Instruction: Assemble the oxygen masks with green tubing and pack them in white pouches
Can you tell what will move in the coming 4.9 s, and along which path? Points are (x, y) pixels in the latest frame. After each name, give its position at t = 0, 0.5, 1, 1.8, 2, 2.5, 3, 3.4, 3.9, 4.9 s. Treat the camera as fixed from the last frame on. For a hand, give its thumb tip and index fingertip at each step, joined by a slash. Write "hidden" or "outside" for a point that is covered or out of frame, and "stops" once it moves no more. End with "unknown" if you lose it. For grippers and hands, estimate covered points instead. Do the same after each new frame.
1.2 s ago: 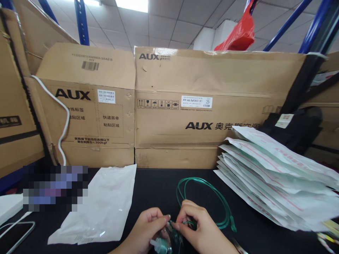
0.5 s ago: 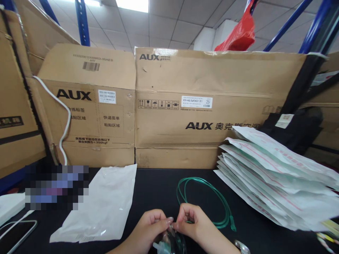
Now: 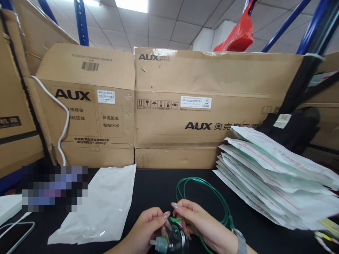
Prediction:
clear oxygen mask with green strap: (173, 238) (174, 243) (175, 241) (168, 226) (169, 223) (169, 219) (161, 236) (167, 218) (172, 237) (170, 243)
left hand: (172, 212)/(163, 225) (171, 216)/(165, 226) (175, 218)/(167, 228) (163, 202)/(166, 211) (164, 204)/(168, 213) (164, 208)/(167, 210) (163, 201)/(157, 223) (170, 215)/(170, 208) (177, 231)/(177, 221) (183, 241)/(174, 237)
right hand: (174, 205)/(177, 213) (172, 217)/(177, 225) (177, 202)/(183, 214) (176, 209)/(182, 224) (176, 205)/(180, 220) (194, 211)/(198, 206) (188, 222)/(193, 219) (182, 204)/(178, 198) (184, 198)/(183, 196) (176, 208)/(176, 210)

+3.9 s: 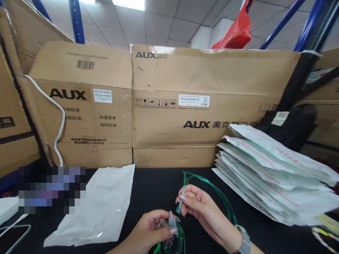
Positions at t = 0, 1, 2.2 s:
clear oxygen mask with green strap: (171, 236) (169, 243) (167, 244)
left hand: (175, 230)/(176, 221) (182, 241)/(173, 237) (182, 245)/(171, 239)
right hand: (183, 197)/(182, 195) (175, 207)/(175, 209) (171, 214)/(178, 217)

